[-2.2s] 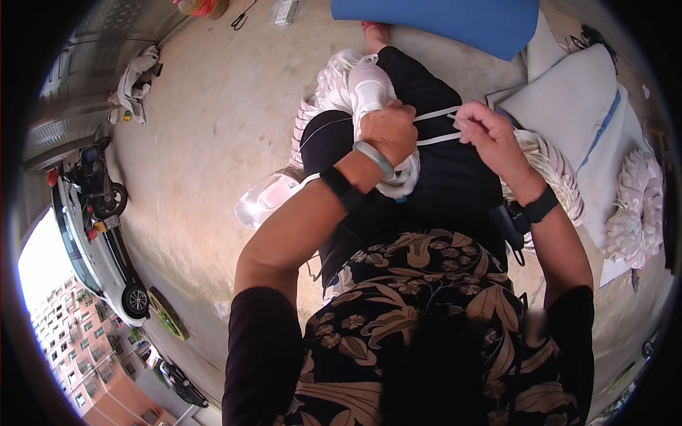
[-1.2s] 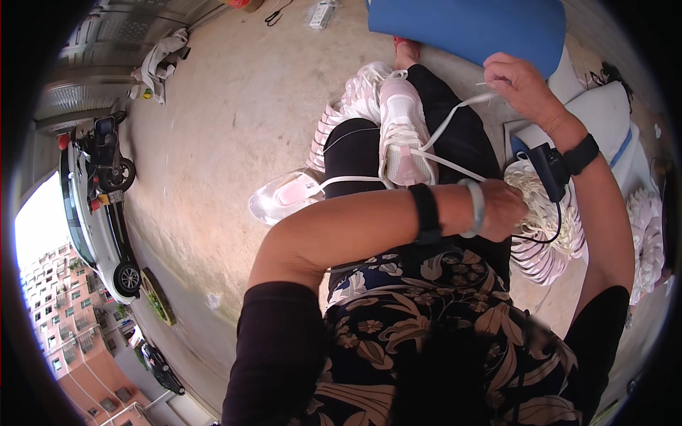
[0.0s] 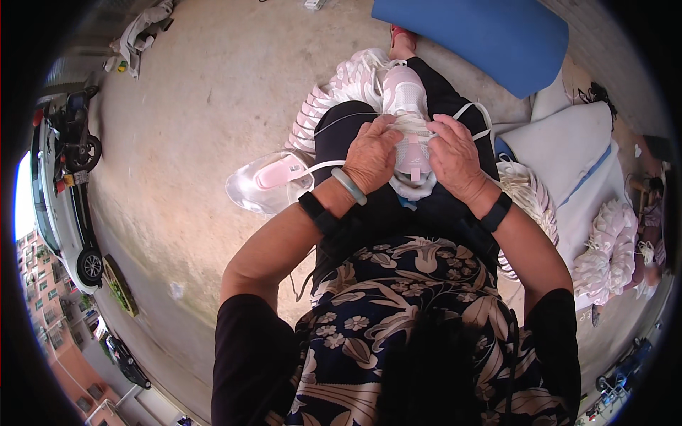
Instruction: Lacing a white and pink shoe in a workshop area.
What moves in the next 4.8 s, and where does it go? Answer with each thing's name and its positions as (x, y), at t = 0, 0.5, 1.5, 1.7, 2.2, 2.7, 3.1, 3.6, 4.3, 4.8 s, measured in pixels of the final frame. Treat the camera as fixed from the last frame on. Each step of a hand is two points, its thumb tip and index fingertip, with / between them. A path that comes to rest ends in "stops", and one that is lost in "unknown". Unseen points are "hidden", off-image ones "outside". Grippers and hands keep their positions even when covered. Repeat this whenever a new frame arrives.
left hand: (387, 150)/(400, 136) (383, 152)/(398, 138) (396, 145)/(400, 135) (392, 145)/(400, 133) (394, 144)/(401, 134) (397, 140)/(397, 136) (298, 143)/(294, 143) (375, 145)/(377, 132) (337, 147)/(338, 145) (279, 150)/(283, 141)
right hand: (434, 150)/(434, 145) (426, 147)/(426, 143) (420, 138)/(422, 136) (424, 141)/(425, 139) (417, 137)/(420, 136) (420, 145)/(423, 141) (449, 134)/(449, 127) (457, 125)/(454, 114) (442, 115)/(437, 116) (421, 127)/(420, 129)

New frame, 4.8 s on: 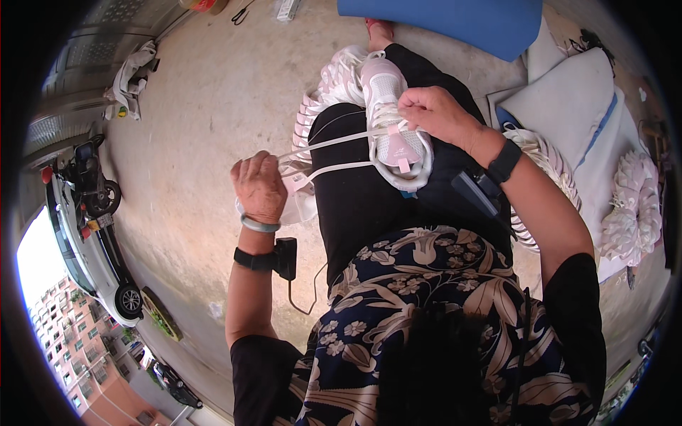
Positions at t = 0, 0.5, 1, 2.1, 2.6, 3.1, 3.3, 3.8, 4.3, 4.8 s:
left hand: (273, 168)/(274, 158) (251, 197)/(251, 192) (249, 204)/(249, 203) (192, 179)/(197, 181) (347, 160)/(346, 173) (367, 136)/(368, 149) (361, 129)/(362, 141) (362, 130)/(365, 136) (363, 135)/(364, 141) (364, 129)/(368, 137)
right hand: (403, 116)/(404, 117) (478, 129)/(479, 130) (487, 131)/(485, 126) (580, 82)/(573, 71) (465, 128)/(457, 135) (433, 109)/(431, 130) (431, 118)/(433, 133) (427, 118)/(427, 123) (425, 120)/(426, 124) (419, 127)/(428, 125)

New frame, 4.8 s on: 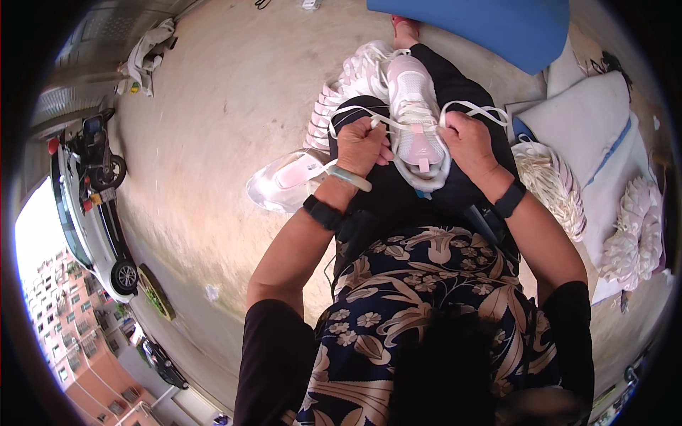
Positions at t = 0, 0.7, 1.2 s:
left hand: (385, 125)/(388, 134) (390, 124)/(394, 135) (400, 125)/(397, 126)
right hand: (439, 129)/(448, 128) (447, 130)/(454, 131) (432, 139)/(426, 132)

